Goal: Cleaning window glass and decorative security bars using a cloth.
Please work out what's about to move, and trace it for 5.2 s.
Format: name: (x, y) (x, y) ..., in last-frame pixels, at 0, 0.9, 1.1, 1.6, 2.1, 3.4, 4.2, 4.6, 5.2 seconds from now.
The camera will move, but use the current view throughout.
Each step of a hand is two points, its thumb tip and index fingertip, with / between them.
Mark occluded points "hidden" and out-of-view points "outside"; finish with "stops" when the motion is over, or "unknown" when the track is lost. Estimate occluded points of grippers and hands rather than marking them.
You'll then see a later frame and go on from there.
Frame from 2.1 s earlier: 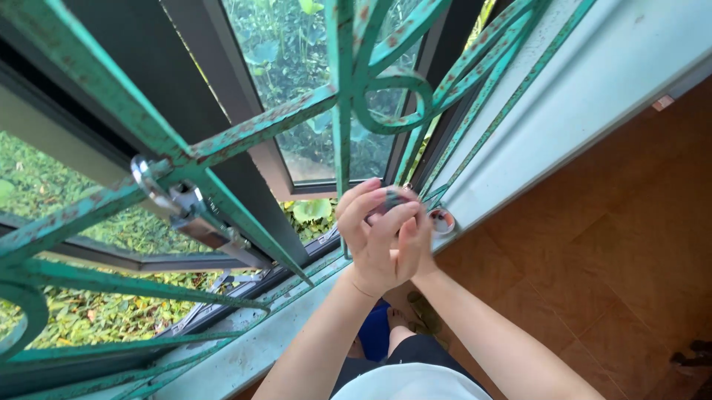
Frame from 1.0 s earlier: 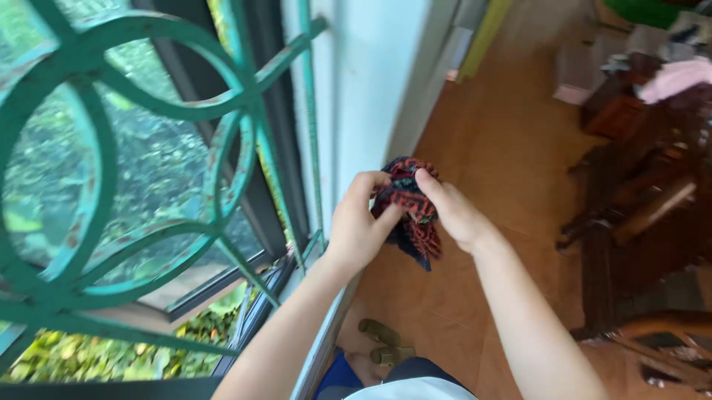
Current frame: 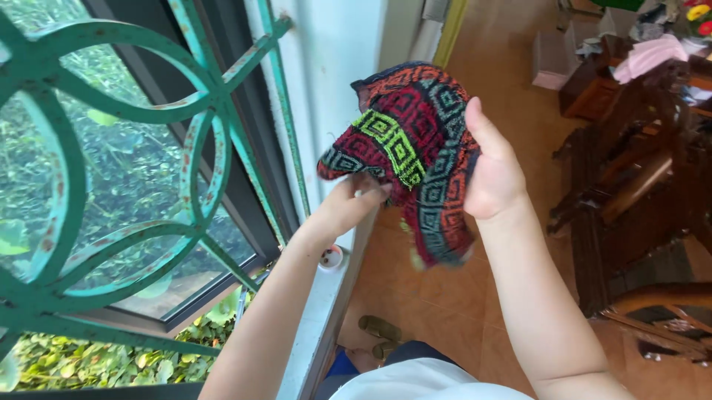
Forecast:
multicolored patterned cloth: (408, 150) (381, 195) (373, 201) (375, 212) (370, 196) (378, 182) (373, 176) (370, 182) (380, 150)
left hand: (387, 186)/(387, 180) (326, 184)/(324, 179) (320, 193)/(297, 175) (320, 202)/(308, 181) (299, 186)/(294, 177) (288, 152)/(288, 134) (291, 157)/(288, 135) (293, 155)/(289, 145) (285, 126)/(278, 116)
right hand: (471, 100)/(425, 100) (432, 167)/(420, 154) (426, 184)/(421, 170) (448, 164)/(454, 153) (448, 155)/(451, 144) (465, 144)/(459, 124) (454, 148)/(459, 125) (458, 139)/(462, 123) (496, 106)/(489, 107)

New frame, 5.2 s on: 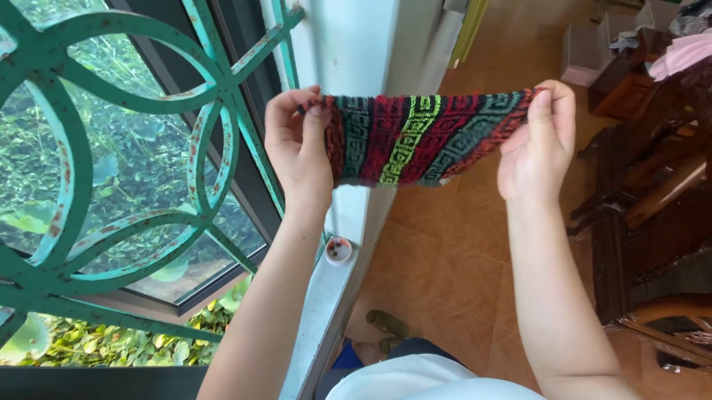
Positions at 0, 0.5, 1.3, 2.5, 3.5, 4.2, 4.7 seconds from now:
multicolored patterned cloth: (414, 138) (405, 161) (377, 163) (325, 194) (322, 183) (317, 203) (287, 149)
left hand: (321, 110)/(314, 99) (394, 112)/(390, 90) (363, 173)/(371, 166) (287, 176)/(301, 161) (302, 181)/(320, 175) (280, 190)/(310, 182) (255, 144)/(245, 118)
right hand: (542, 96)/(534, 98) (414, 95)/(421, 87) (398, 72)/(396, 80) (367, 157)/(322, 172) (330, 128)/(310, 117) (352, 212)/(325, 211) (305, 145)/(269, 116)

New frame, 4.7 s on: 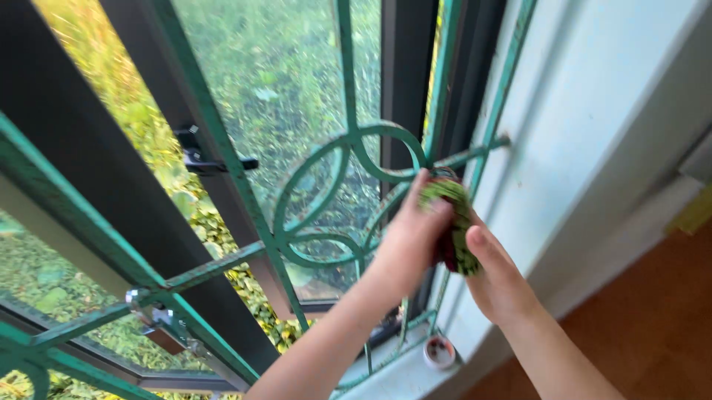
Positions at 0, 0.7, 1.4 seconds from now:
multicolored patterned cloth: (451, 222) (323, 112) (260, 198)
left hand: (430, 207)/(428, 184) outside outside
right hand: (472, 228)/(449, 191) (336, 151)/(343, 110) (274, 233)/(245, 192)

